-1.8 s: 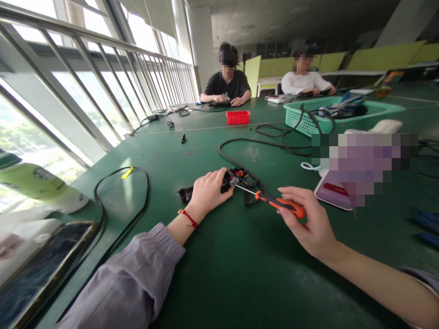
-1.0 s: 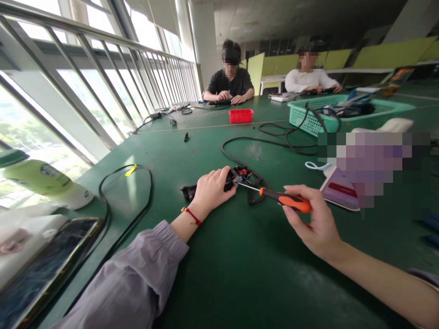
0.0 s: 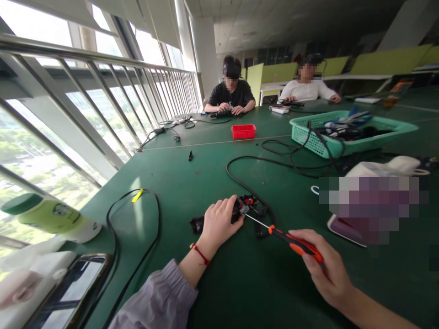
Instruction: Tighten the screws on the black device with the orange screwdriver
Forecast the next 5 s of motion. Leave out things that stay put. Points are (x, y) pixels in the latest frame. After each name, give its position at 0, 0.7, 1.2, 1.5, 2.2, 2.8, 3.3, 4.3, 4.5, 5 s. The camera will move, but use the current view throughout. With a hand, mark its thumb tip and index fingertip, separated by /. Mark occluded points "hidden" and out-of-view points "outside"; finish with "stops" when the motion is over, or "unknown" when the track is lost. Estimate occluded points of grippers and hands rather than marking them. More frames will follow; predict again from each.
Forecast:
orange and black screwdriver: (283, 236) (284, 238) (287, 246) (286, 242) (288, 240) (290, 241) (286, 249) (293, 233) (293, 233) (291, 238)
right hand: (302, 252)/(292, 236) (300, 250)/(292, 238) (300, 254)/(292, 242) (299, 257)/(299, 239) (300, 254)/(297, 235) (303, 255)/(301, 234) (291, 261)/(284, 243) (300, 246)/(300, 233) (309, 243)/(300, 233) (308, 241)/(298, 232)

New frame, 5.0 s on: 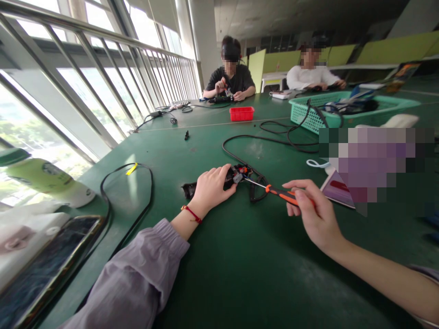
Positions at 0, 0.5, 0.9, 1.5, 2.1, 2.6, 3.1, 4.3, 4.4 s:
right hand: (295, 193)/(286, 187) (296, 191)/(285, 192) (293, 191)/(291, 186) (293, 190)/(289, 187) (290, 193)/(291, 180) (290, 192)/(286, 187) (299, 188)/(290, 183) (293, 192)/(296, 179) (291, 194)/(290, 184)

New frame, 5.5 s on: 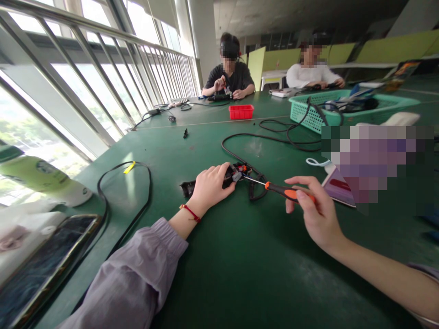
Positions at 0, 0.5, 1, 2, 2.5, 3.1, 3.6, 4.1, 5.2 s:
orange and black screwdriver: (279, 189) (279, 186) (269, 205) (255, 224) (256, 223) (272, 189) (266, 193) stops
black corded device: (217, 179) (218, 179) (217, 180) (118, 194) (129, 189) (217, 186) (222, 178) stops
left hand: (232, 182)/(229, 166) (231, 182)/(229, 166) (229, 182)/(223, 163) (127, 198)/(115, 180) (134, 196)/(130, 182) (219, 190)/(225, 176) (171, 179)/(180, 172) (169, 198)/(177, 194) (235, 201)/(238, 203)
right hand: (296, 192)/(286, 185) (291, 196)/(290, 183) (269, 222)/(258, 215) (264, 235)/(251, 235) (264, 234)/(251, 234) (272, 206)/(263, 191) (268, 208)/(257, 193) stops

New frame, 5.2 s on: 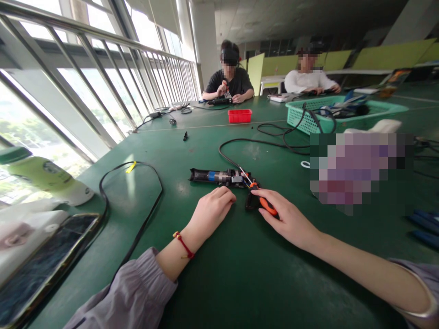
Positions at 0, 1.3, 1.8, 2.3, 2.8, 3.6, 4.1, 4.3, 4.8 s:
orange and black screwdriver: (259, 194) (257, 195) (255, 196) (256, 196) (255, 197) (248, 213) (248, 208) stops
left hand: (232, 201)/(234, 203) (228, 184)/(232, 183) (229, 185)/(232, 181) (238, 189)/(241, 185) (239, 189)/(246, 181) (237, 190)/(240, 184) (238, 188)/(240, 185) (238, 188)/(241, 185) (236, 187)/(240, 182)
right hand: (261, 210)/(250, 195) (261, 210)/(252, 195) (260, 212)/(252, 196) (260, 212)/(252, 196) (261, 212)/(253, 194) (255, 231)/(242, 214) (250, 241)/(240, 213) (254, 224)/(243, 212) (255, 232)/(240, 205)

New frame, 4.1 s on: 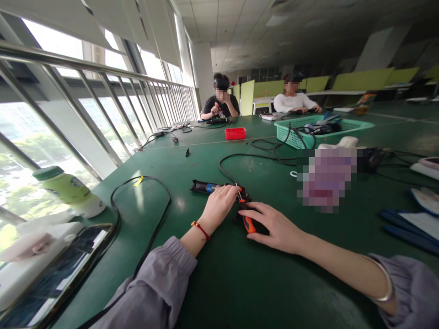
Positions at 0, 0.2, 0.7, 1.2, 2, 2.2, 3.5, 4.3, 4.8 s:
orange and black screwdriver: (246, 211) (246, 210) (248, 211) (247, 206) (251, 171) (252, 171) (249, 175) (245, 172) (238, 172)
left hand: (237, 194)/(239, 193) (237, 195)/(239, 192) (236, 193)/(238, 189) (237, 195)/(235, 192) (223, 196)/(216, 191) stops
right hand: (249, 238)/(240, 216) (252, 224)/(242, 214) (253, 232)/(240, 209) (251, 230)/(242, 208) (255, 164)/(250, 171) (256, 155)/(252, 171) (250, 163)/(250, 173) (249, 173)/(245, 171) (239, 173)/(243, 174)

